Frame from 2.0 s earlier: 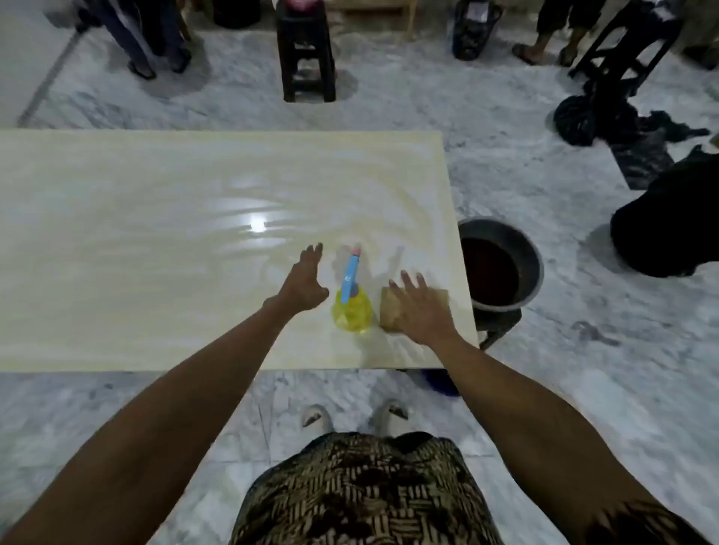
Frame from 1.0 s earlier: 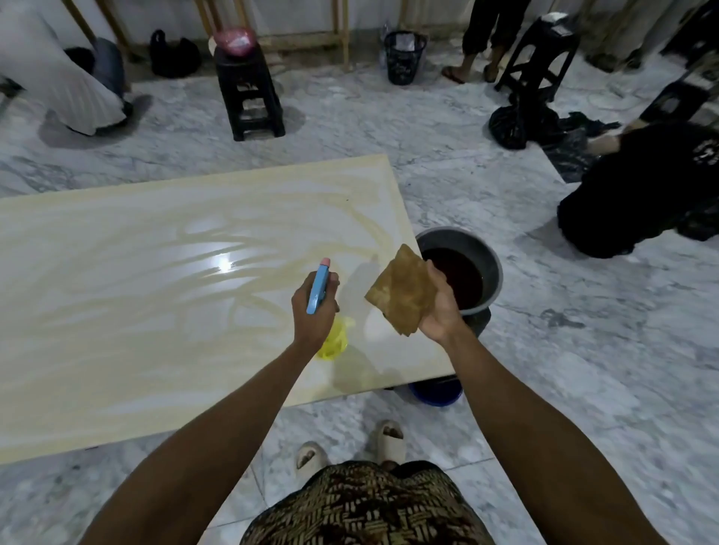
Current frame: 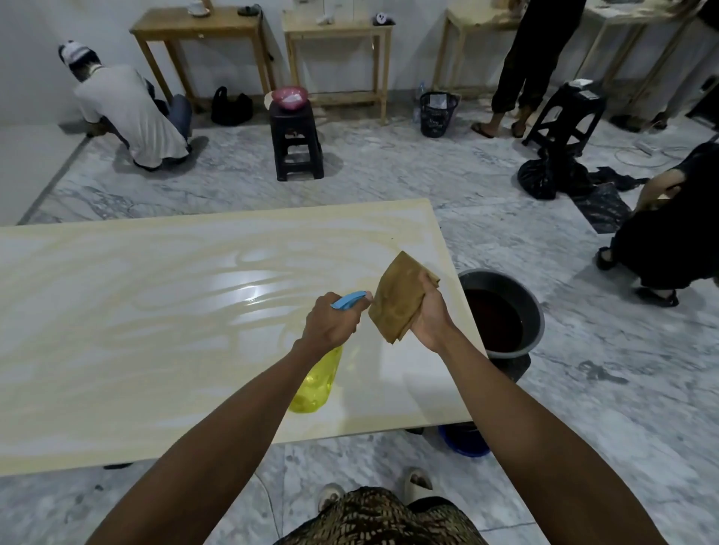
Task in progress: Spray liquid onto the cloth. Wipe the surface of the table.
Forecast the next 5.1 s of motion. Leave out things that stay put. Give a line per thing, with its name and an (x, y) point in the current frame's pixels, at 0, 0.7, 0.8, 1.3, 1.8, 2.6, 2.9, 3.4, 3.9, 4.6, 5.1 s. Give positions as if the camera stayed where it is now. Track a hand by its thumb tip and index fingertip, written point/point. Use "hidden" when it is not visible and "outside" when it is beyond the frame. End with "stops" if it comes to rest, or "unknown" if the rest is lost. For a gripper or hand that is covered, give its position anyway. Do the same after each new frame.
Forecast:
yellow spray bottle with blue trigger head: (319, 373) (346, 328) (352, 320) (372, 285) (366, 279) (351, 363) (346, 309) (332, 296) (316, 341) (295, 303) (257, 393)
folded brown cloth: (400, 296) (412, 264) (412, 257) (424, 233) (403, 219) (423, 335) (419, 233) (380, 231) (372, 362) (349, 224) (330, 354)
left hand: (370, 291)/(355, 323) (393, 255)/(382, 282) (400, 247)/(384, 275) (394, 217)/(393, 237) (381, 215)/(383, 234) (380, 281)/(377, 308) (368, 233)/(371, 248) (341, 226)/(346, 238) (327, 266)/(331, 281) (302, 232)/(307, 253) (274, 306)/(277, 326)
right hand: (421, 271)/(396, 280) (432, 240)/(408, 252) (433, 234)/(408, 247) (429, 213)/(425, 227) (390, 229)/(396, 215) (421, 325)/(416, 336) (418, 212)/(416, 229) (364, 238)/(374, 225) (354, 368)/(349, 368) (334, 233)/(335, 221) (315, 383)/(309, 363)

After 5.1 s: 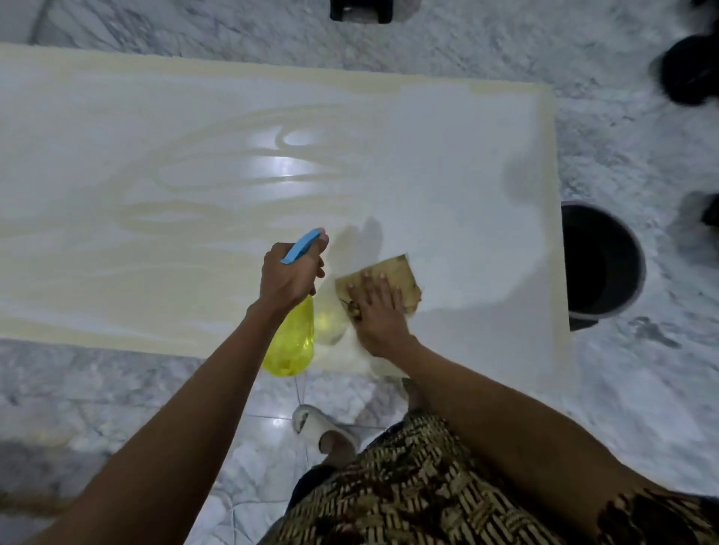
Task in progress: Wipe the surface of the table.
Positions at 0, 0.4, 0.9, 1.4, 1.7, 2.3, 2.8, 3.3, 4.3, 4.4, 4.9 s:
yellow spray bottle with blue trigger head: (293, 330) (241, 357) (274, 224) (260, 210) (238, 254) (158, 359) (106, 368) (109, 327) (191, 206) (180, 221) (104, 336)
folded brown cloth: (379, 287) (363, 290) (420, 61) (373, 130) (347, 206) (261, 306) (223, 276) (207, 223) (335, 111) (325, 136) (291, 310)
left hand: (323, 231)/(325, 259) (284, 250)/(282, 278) (306, 120)/(306, 157) (282, 122)/(287, 155) (270, 166)/(272, 202) (208, 263)/(207, 300) (159, 269)/(165, 298) (150, 218)/(165, 248) (219, 118)/(227, 148) (212, 133)/(219, 164) (158, 243)/(154, 279)
right hand: (357, 317)/(352, 292) (377, 265)/(362, 274) (416, 81)/(419, 76) (348, 143)/(354, 124) (322, 231)/(326, 209) (250, 317)/(261, 310) (244, 254)/(231, 248) (225, 192)/(205, 194) (309, 123)/(316, 104) (302, 151)/(308, 131) (262, 325)/(270, 301)

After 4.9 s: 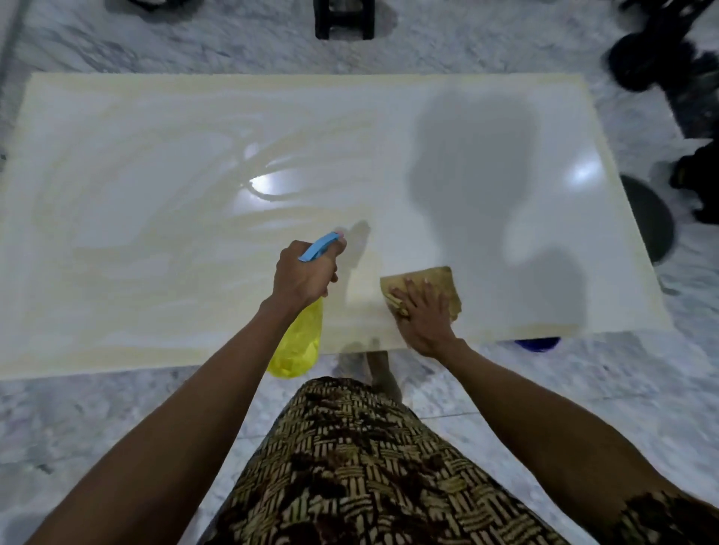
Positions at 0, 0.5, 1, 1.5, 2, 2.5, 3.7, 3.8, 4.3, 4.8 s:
yellow spray bottle with blue trigger head: (300, 334) (290, 332) (309, 214) (286, 206) (249, 317) (228, 288) (207, 297) (196, 323) (167, 333) (151, 192)
folded brown cloth: (420, 294) (402, 242) (430, 97) (372, 134) (360, 291) (346, 199) (322, 244) (314, 277) (296, 255) (296, 53)
left hand: (341, 236)/(336, 271) (346, 222)/(337, 261) (344, 116)/(349, 133) (309, 125)/(315, 146) (289, 221)/(288, 257) (272, 180)/(274, 217) (245, 205)/(243, 241) (237, 227)/(235, 262) (212, 224)/(212, 261) (179, 93)/(183, 123)
right hand: (395, 314)/(393, 290) (429, 211)/(410, 217) (424, 103)/(419, 107) (351, 152)/(352, 134) (334, 316)/(335, 293) (358, 166)/(352, 179) (306, 280)/(303, 247) (294, 308)/(295, 279) (304, 222)/(298, 236) (298, 75)/(307, 59)

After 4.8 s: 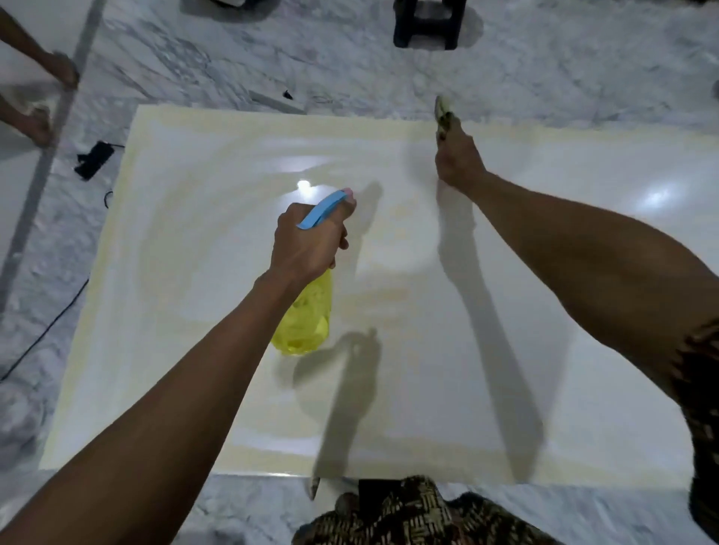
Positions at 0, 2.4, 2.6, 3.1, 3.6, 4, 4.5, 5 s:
yellow spray bottle with blue trigger head: (308, 308) (210, 310) (197, 355) (146, 516) (117, 414) (156, 272) (141, 350) (69, 528)
folded brown cloth: (444, 118) (369, 198) (362, 267) (326, 453) (315, 291) (342, 156) (315, 280) (260, 464)
left hand: (349, 192)/(351, 228) (246, 210)/(249, 248) (238, 251)/(241, 286) (207, 396)/(208, 428) (166, 299)/(182, 308) (190, 171)/(201, 183) (199, 251)/(200, 278) (149, 410)/(146, 445)
right hand: (444, 144)/(452, 124) (344, 209)/(353, 201) (335, 289)/(345, 268) (301, 455)/(311, 437) (321, 259)/(314, 269) (320, 157)/(339, 147) (283, 304)/(296, 279) (220, 471)/(229, 445)

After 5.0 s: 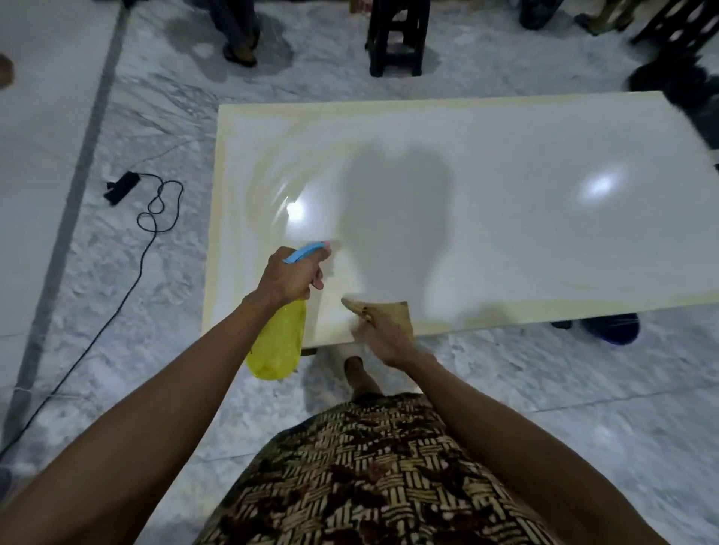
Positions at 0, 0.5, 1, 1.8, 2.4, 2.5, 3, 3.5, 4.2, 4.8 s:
yellow spray bottle with blue trigger head: (280, 335) (251, 340) (229, 351) (277, 207) (266, 219) (263, 235) (244, 316) (243, 199) (212, 255) (192, 296)
folded brown cloth: (382, 316) (363, 243) (330, 245) (373, 143) (360, 160) (359, 188) (341, 316) (347, 92) (330, 211) (316, 243)
left hand: (329, 244)/(322, 277) (308, 229)/(304, 271) (283, 238)/(278, 280) (313, 130)/(309, 155) (296, 150)/(294, 180) (295, 163)/(292, 191) (286, 229)/(281, 256) (276, 116)/(278, 133) (247, 179)/(246, 202) (239, 205)/(235, 235)
right hand: (356, 319)/(351, 313) (409, 220)/(376, 211) (365, 214)/(333, 216) (366, 119)/(364, 134) (341, 176)/(341, 166) (339, 206)/(340, 189) (324, 322)/(320, 316) (345, 92)/(342, 92) (311, 234)/(310, 217) (330, 207)/(318, 227)

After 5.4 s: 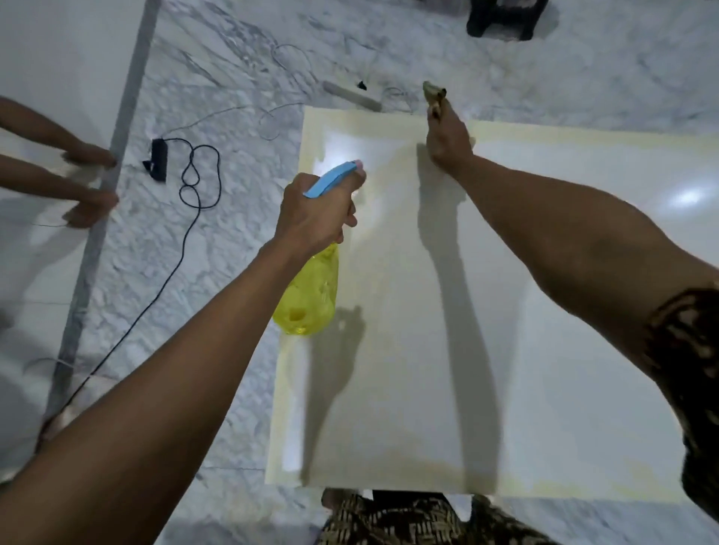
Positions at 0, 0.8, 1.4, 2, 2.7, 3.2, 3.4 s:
yellow spray bottle with blue trigger head: (311, 285) (240, 474) (221, 451) (254, 262) (200, 380) (201, 483) (204, 435)
folded brown cloth: (435, 102) (389, 390) (413, 353) (393, 148) (359, 318) (331, 465) (352, 401)
left hand: (360, 166)/(361, 190) (309, 363)/(299, 394) (297, 348)/(288, 362) (285, 157)/(295, 179) (254, 276)/(250, 312) (264, 378)/(257, 412) (268, 328)/(264, 361)
right hand: (436, 117)/(439, 113) (362, 416)/(367, 375) (451, 331)/(415, 334) (369, 151)/(381, 138) (330, 341)/(336, 309) (310, 468)/(310, 448) (373, 365)/(355, 378)

